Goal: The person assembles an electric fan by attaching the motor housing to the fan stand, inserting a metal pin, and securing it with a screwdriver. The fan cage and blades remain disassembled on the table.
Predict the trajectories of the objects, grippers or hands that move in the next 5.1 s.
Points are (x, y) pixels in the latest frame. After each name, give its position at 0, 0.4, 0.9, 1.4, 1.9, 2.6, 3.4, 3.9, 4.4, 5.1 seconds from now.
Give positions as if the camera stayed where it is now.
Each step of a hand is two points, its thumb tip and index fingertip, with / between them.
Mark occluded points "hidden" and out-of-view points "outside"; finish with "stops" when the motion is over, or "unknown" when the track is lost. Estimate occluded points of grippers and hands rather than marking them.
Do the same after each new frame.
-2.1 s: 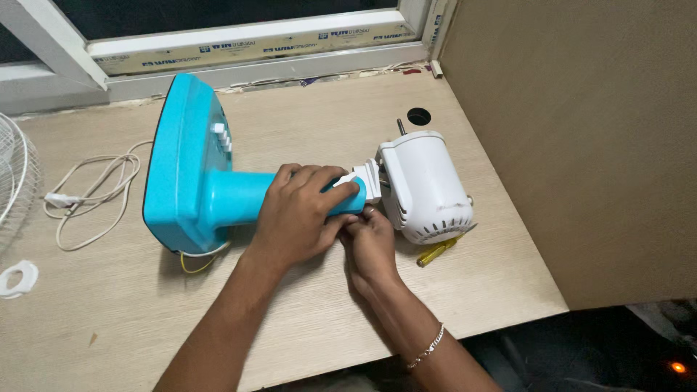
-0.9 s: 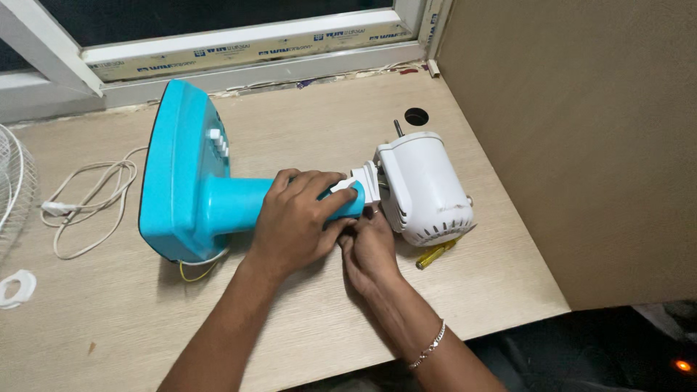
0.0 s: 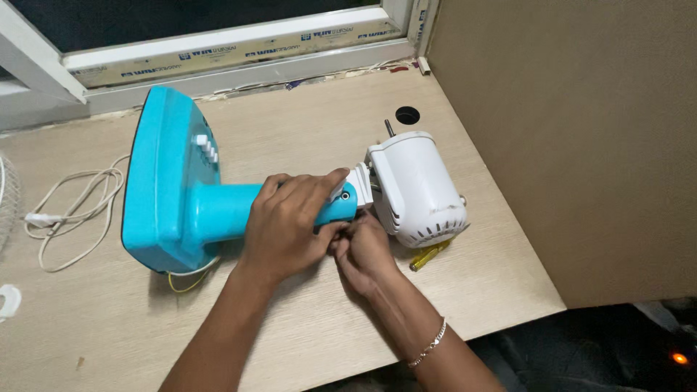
turquoise fan stand: (194, 207) (199, 197) (201, 193) (197, 203) (203, 205) (203, 207) (185, 212) (137, 233) (126, 218) (141, 226)
white fan motor housing: (417, 188) (417, 188) (417, 188) (417, 188) (417, 188) (417, 188) (422, 179) (440, 199) (415, 198) (391, 189)
metal pin: hidden hidden hidden hidden hidden (520, 216) (491, 186) (539, 146) (438, 98) (401, 102)
left hand: (341, 226)/(344, 170) (343, 221)/(344, 172) (344, 218)/(353, 182) (337, 215)/(348, 193) (344, 220)/(351, 195) (336, 215)/(352, 191) (334, 226)/(343, 194) (334, 246)/(337, 208) (329, 221)/(328, 201) (327, 215)/(315, 220)
right hand: (345, 230)/(337, 206) (354, 221)/(341, 208) (356, 214)/(341, 205) (347, 226)/(338, 205) (354, 221)/(344, 227) (501, 225)/(489, 221) (409, 221)/(482, 167) (422, 197)/(510, 144) (388, 153)/(431, 123) (346, 146)/(409, 123)

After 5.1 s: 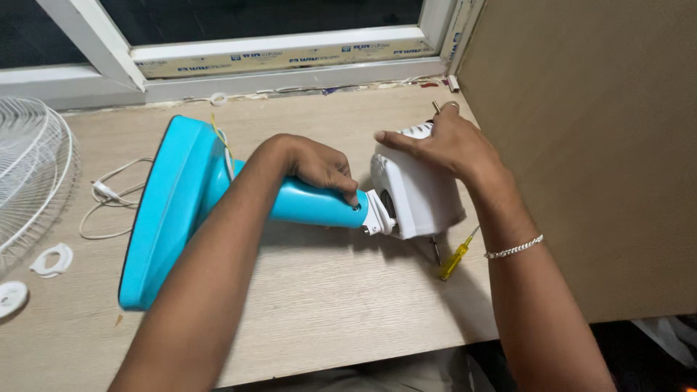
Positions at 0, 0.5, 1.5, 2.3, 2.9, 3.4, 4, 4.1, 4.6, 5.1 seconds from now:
turquoise fan stand: (199, 196) (205, 213) (204, 212) (205, 211) (205, 208) (202, 208) (187, 215) stops
white fan motor housing: (418, 187) (402, 178) (389, 164) (389, 164) (389, 164) (396, 169) (403, 191) (386, 189) stops
yellow screwdriver: (457, 256) (457, 256) (457, 256) (457, 256) (457, 256) (457, 256) (457, 256) (457, 256) (448, 261) (418, 143)
metal pin: (436, 108) (444, 114) (355, 214) (358, 214) (363, 218) (353, 211) (341, 203) stops
left hand: (359, 203)/(346, 210) (359, 213)/(341, 219) (358, 199)/(354, 210) (359, 197)/(355, 207) (357, 211)/(343, 214) (355, 209)/(333, 214) (344, 201)/(324, 205) (353, 176)/(329, 189) (348, 189)/(325, 194) (347, 190)/(325, 193)
right hand: (382, 142)/(440, 128) (414, 109)/(441, 127) (362, 220)/(365, 205) (363, 229)/(364, 197) (374, 232)/(384, 196) (430, 215)/(431, 216) (427, 242)/(438, 246) (451, 225)/(456, 223) (443, 273)/(440, 256) (421, 144)/(425, 116)

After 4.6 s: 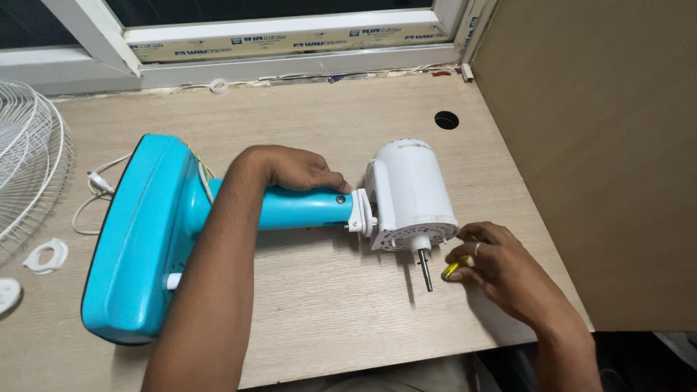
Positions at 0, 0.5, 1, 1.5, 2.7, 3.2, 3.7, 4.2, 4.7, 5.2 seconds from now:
yellow screwdriver: (456, 266) (432, 143) (346, 153) (336, 161) (331, 173) (341, 164) (332, 172) (331, 179) (339, 166) (336, 173)
right hand: (450, 278)/(447, 260) (436, 144)/(441, 111) (352, 157)/(346, 127) (346, 166)/(345, 137) (333, 176)/(325, 154) (338, 169)/(337, 145) (341, 172)/(330, 148) (339, 175)/(331, 156) (341, 173)/(330, 143) (338, 175)/(328, 148)

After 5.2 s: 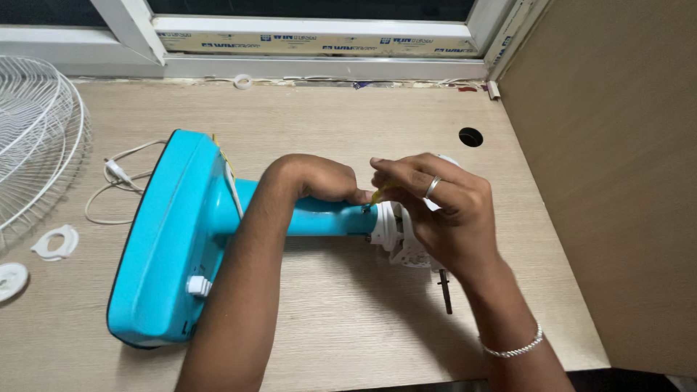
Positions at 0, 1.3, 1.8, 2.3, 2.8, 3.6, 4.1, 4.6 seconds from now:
yellow screwdriver: (380, 193) (385, 186) (382, 189) (387, 182) (384, 195) (397, 186) (391, 195) (392, 184)
right hand: (375, 191)/(369, 165) (373, 192)/(374, 163) (374, 190)/(368, 163) (372, 193)/(373, 159) (387, 180)/(384, 165) (385, 184)/(390, 157) (392, 183)/(381, 161) (377, 188)/(378, 157)

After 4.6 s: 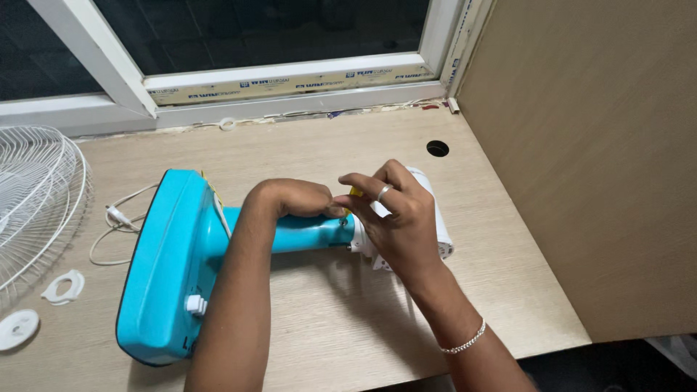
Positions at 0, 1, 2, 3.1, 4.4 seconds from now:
yellow screwdriver: (354, 196) (352, 194) (349, 193) (341, 203) (357, 194)
right hand: (342, 202)/(338, 175) (340, 195)/(340, 174) (337, 196)/(338, 170) (346, 204)/(332, 181) (364, 197)/(347, 169)

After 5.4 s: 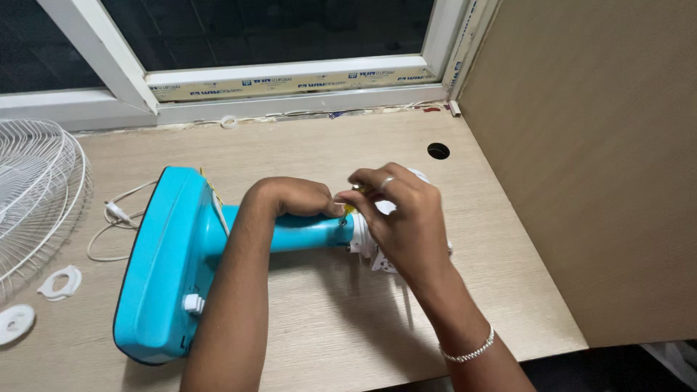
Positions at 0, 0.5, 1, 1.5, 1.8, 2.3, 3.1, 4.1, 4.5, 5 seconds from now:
turquoise fan stand: (198, 240) (193, 244) (206, 245) (211, 250) (211, 250) (201, 242) stops
white fan motor housing: (387, 242) (387, 242) (387, 242) (387, 242) (387, 242) (407, 225) (397, 226) stops
yellow screwdriver: (352, 203) (486, 206) (489, 228) (481, 247) stops
white power cord with plug: (115, 221) (115, 221) (115, 221) (115, 221) (115, 221) (115, 221) (115, 221) (125, 220) (143, 207) (67, 88)
left hand: (345, 211)/(334, 223) (346, 213)/(339, 215) (348, 196)/(333, 195) (304, 248)/(314, 264) (323, 271)/(306, 285) (334, 256)/(331, 219) (120, 305)/(84, 290) (148, 268)/(134, 196) (144, 235)/(152, 212) (83, 105)/(69, 102)
right hand: (343, 192)/(350, 179) (501, 201)/(511, 204) (489, 235)/(508, 236) (480, 211)/(489, 201) (454, 227)/(454, 210) (421, 230)/(439, 210) (379, 231)/(387, 205) (223, 204)/(219, 186) (224, 209)/(221, 183) (219, 218)/(214, 183)

